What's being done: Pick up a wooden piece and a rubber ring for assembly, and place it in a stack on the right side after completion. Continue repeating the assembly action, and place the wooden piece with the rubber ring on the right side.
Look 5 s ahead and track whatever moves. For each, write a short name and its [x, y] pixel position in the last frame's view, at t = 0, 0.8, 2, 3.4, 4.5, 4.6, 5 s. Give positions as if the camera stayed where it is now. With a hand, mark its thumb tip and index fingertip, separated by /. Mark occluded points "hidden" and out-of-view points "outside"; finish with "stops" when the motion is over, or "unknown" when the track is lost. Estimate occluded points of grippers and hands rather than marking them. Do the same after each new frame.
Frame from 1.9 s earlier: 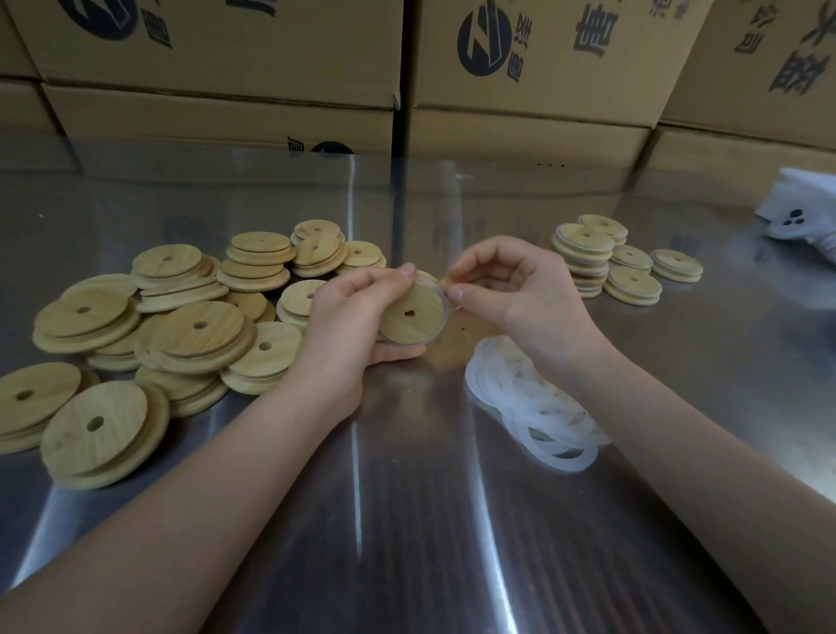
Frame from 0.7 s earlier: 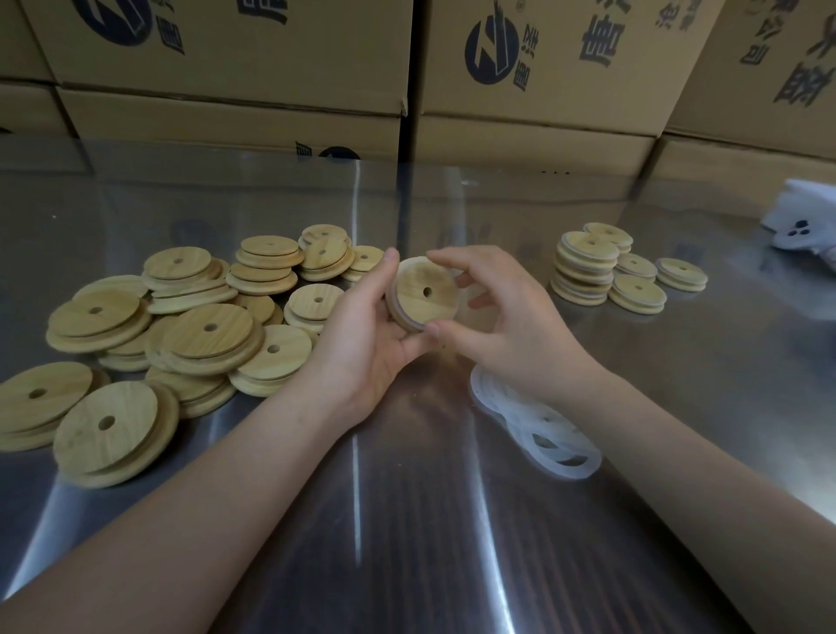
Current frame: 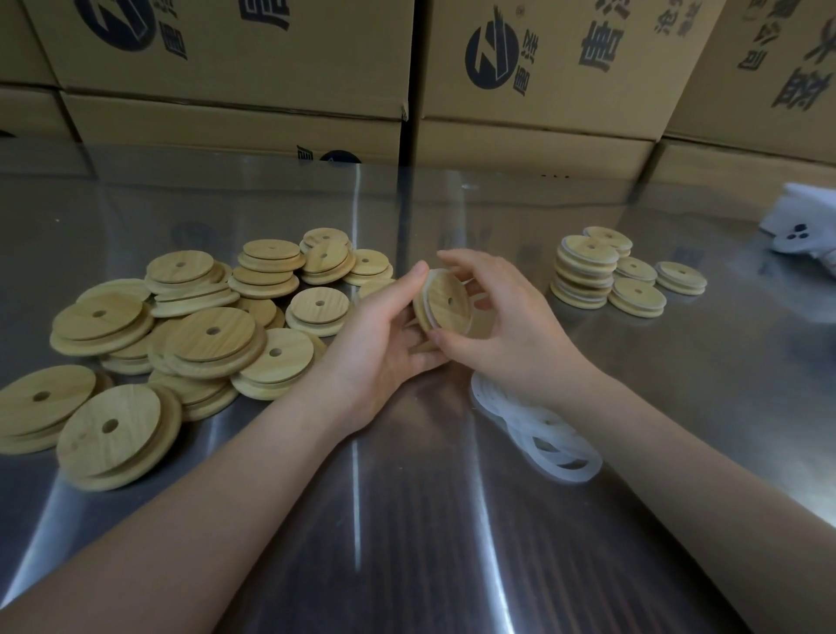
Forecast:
round wooden lid: [444, 302] [527, 279] [565, 295] hidden [594, 298] stops
round wooden lid: [374, 289] [374, 289] [374, 289] [411, 307] [421, 333] [422, 334] [426, 323]
translucent rubber ring: [447, 302] [529, 279] [566, 295] hidden hidden hidden hidden
translucent rubber ring: hidden hidden hidden hidden [500, 389] [500, 387] [490, 369]
left hand: [428, 268]/[463, 280] [452, 329]/[480, 332] [460, 343]/[486, 352] [423, 333]/[431, 313] [438, 339]/[410, 298] [441, 343]/[412, 293] [446, 341]/[428, 276]
right hand: [433, 335]/[435, 255] [510, 290]/[538, 241] [561, 305]/[584, 286] [510, 317]/[494, 324] [479, 371]/[477, 367] [480, 369]/[480, 366] [482, 341]/[484, 341]

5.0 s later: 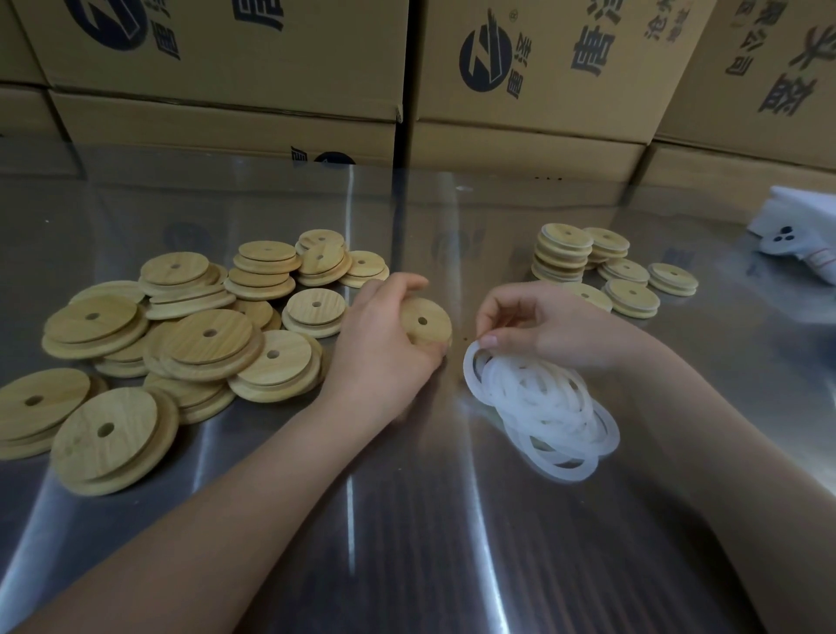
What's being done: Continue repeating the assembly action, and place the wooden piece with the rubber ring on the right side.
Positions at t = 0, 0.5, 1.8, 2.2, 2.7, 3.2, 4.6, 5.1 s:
round wooden lid: [425, 324] [417, 319] [438, 317] [452, 320] [460, 318] [459, 315] [443, 300] [428, 303]
translucent rubber ring: [487, 370] [476, 349] [468, 325] [463, 324] [460, 316] [461, 313] [445, 301] [437, 309]
left hand: [443, 343]/[424, 278] [442, 343]/[413, 277] [422, 279]/[438, 279] [453, 326]/[452, 280] [446, 317]/[453, 263] [441, 317]/[458, 263] [429, 299]/[438, 258] [453, 313]/[451, 287]
right hand: [479, 342]/[480, 342] [480, 316]/[479, 316] [475, 295]/[471, 290] [468, 294]/[466, 288] [470, 283]/[471, 279] [477, 280]/[477, 279] [472, 281]/[472, 283] [454, 304]/[455, 297]

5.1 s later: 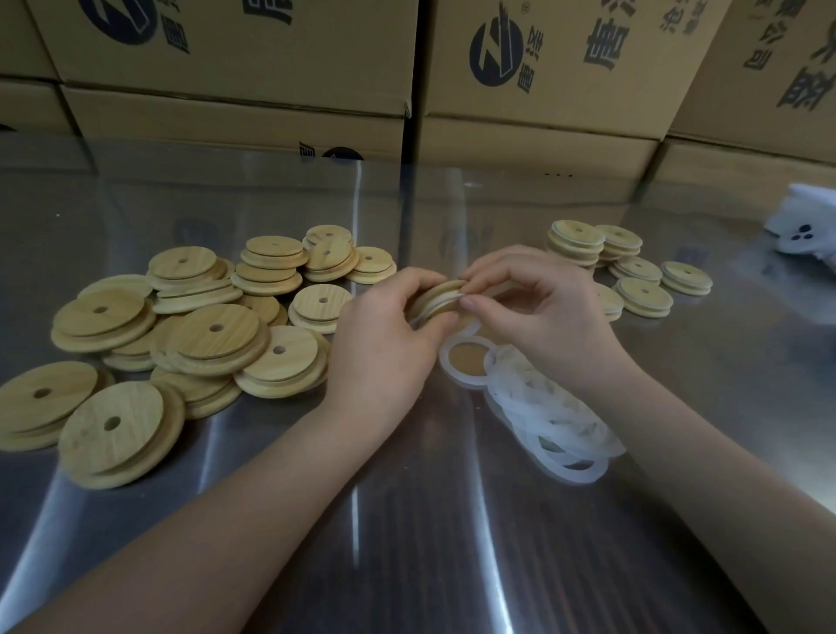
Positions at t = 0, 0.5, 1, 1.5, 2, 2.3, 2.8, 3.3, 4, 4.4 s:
translucent rubber ring: [445, 306] [441, 303] [443, 303] [442, 292] [434, 301] [431, 304] [431, 306] [429, 302] [426, 308] [427, 311]
left hand: [462, 310]/[460, 284] [451, 304]/[451, 289] [450, 307]/[449, 290] [452, 298]/[433, 283] [452, 305]/[449, 281] [437, 304]/[440, 285] [427, 312]/[442, 291] [445, 308]/[450, 281] [443, 305]/[442, 293] [438, 316]/[443, 299]
right hand: [463, 301]/[464, 294] [465, 297]/[466, 292] [471, 299]/[473, 296] [464, 299]/[469, 278] [462, 301]/[463, 298] [459, 304]/[458, 299] [461, 307]/[460, 302] [454, 307]/[455, 294] [457, 307]/[459, 303] [462, 311]/[463, 308]

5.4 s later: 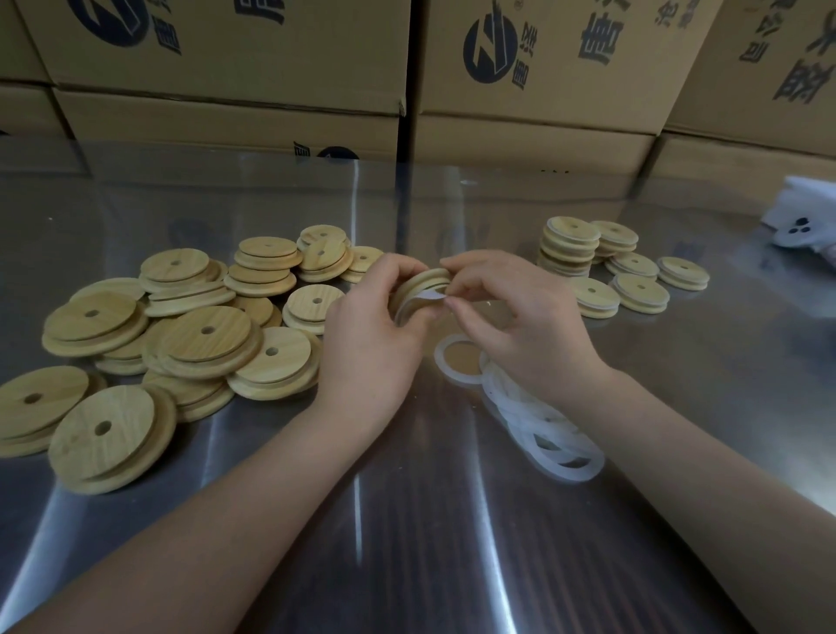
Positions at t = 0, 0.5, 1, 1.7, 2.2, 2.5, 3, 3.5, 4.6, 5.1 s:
round wooden lid: [421, 292] [417, 296] [420, 297] [426, 287] [420, 292] [419, 289] [418, 291] [422, 294] [431, 303] [433, 313]
translucent rubber ring: [423, 298] [420, 306] [423, 306] [430, 291] [424, 297] [424, 297] [424, 299] [426, 302] [434, 309] [434, 317]
left hand: [446, 303]/[436, 282] [430, 305]/[428, 296] [434, 309]/[430, 298] [444, 300]/[428, 281] [450, 302]/[442, 278] [444, 300]/[438, 283] [440, 308]/[434, 288] [444, 311]/[440, 287] [450, 312]/[448, 283] [449, 309]/[445, 282]

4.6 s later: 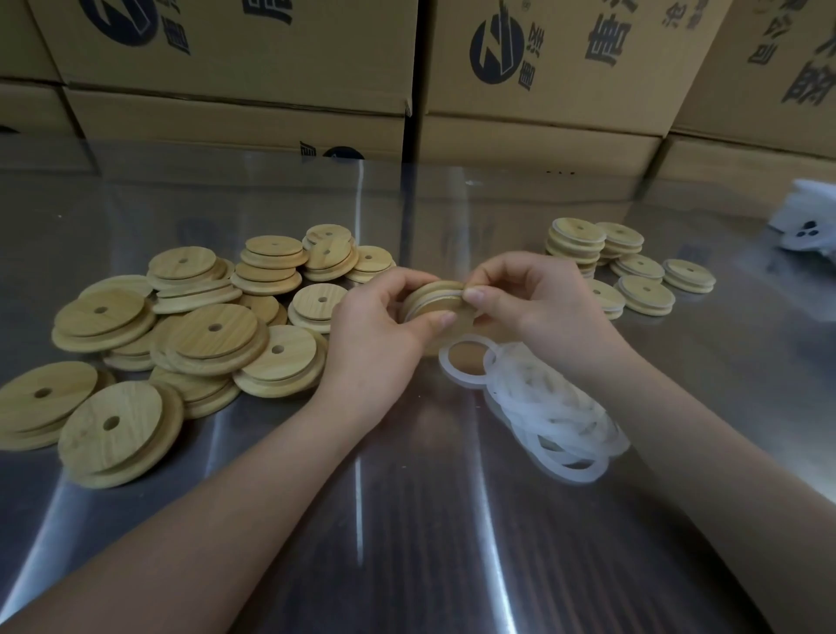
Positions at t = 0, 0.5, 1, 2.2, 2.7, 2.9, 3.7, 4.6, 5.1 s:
round wooden lid: [436, 303] [439, 313] [438, 310] [438, 317] [436, 315] [434, 315] [432, 315] [435, 320] [444, 313]
left hand: [455, 312]/[453, 283] [454, 309]/[450, 282] [454, 307]/[451, 285] [445, 306]/[438, 282] [444, 301]/[435, 280] [443, 300]/[433, 278] [441, 302]/[431, 283] [440, 299]/[438, 275] [427, 288]/[426, 260]
right hand: [464, 293]/[466, 297] [471, 298]/[470, 300] [473, 296]/[474, 302] [466, 305]/[470, 314] [469, 304]/[473, 293] [471, 308]/[476, 282] [469, 306]/[483, 278] [453, 301]/[452, 289] [460, 295]/[455, 291]

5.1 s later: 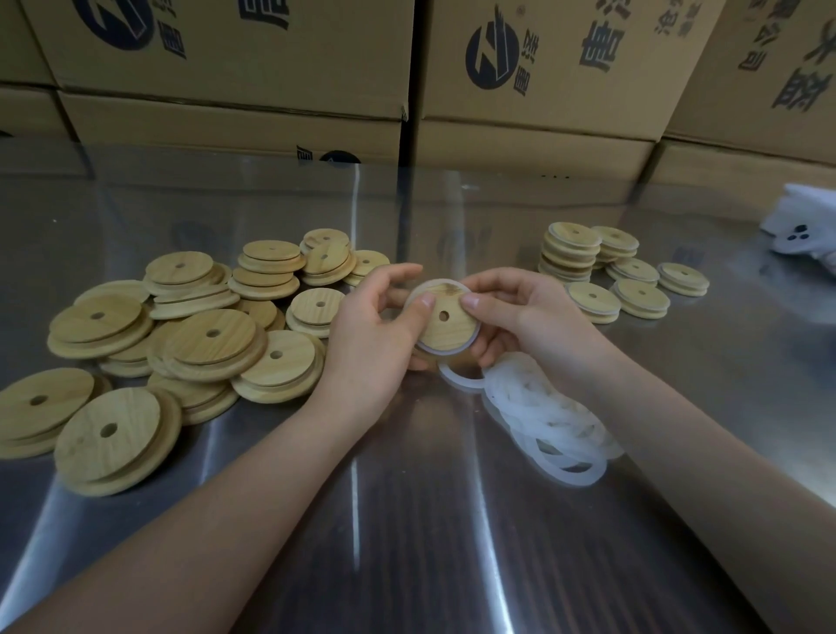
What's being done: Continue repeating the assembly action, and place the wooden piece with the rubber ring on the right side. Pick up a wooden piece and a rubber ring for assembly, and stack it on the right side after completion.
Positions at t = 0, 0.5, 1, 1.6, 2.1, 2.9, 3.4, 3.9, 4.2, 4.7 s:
round wooden lid: [443, 318] [505, 278] [596, 275] [594, 287] [591, 290] [605, 290] stops
round wooden lid: [313, 311] [313, 311] [313, 311] [333, 304] [364, 315] [409, 332] [414, 325] [408, 313] [409, 310] [426, 314]
translucent rubber ring: [443, 318] [506, 278] [596, 275] [593, 287] [590, 290] [595, 291] [595, 291] hidden hidden hidden
translucent rubber ring: [465, 366] [465, 366] [465, 366] [465, 366] [465, 366] [464, 361] [468, 359] [474, 315] [479, 294] [455, 310]
left hand: [425, 293]/[424, 265] [421, 310]/[443, 302] [392, 314]/[395, 295] [401, 322]/[393, 318] [418, 329]/[426, 317] [408, 340]/[391, 298] [430, 341]/[410, 269] [443, 334]/[395, 272] [447, 335]/[410, 277] [428, 270]/[433, 268]
right hand: [458, 299]/[453, 296] [531, 260]/[521, 258] [634, 260]/[621, 257] [633, 284]/[625, 277] [630, 294]/[618, 280] [469, 331]/[459, 328] [473, 334]/[469, 332] [487, 295]/[487, 290] [499, 275]/[500, 269] [477, 292]/[477, 286]

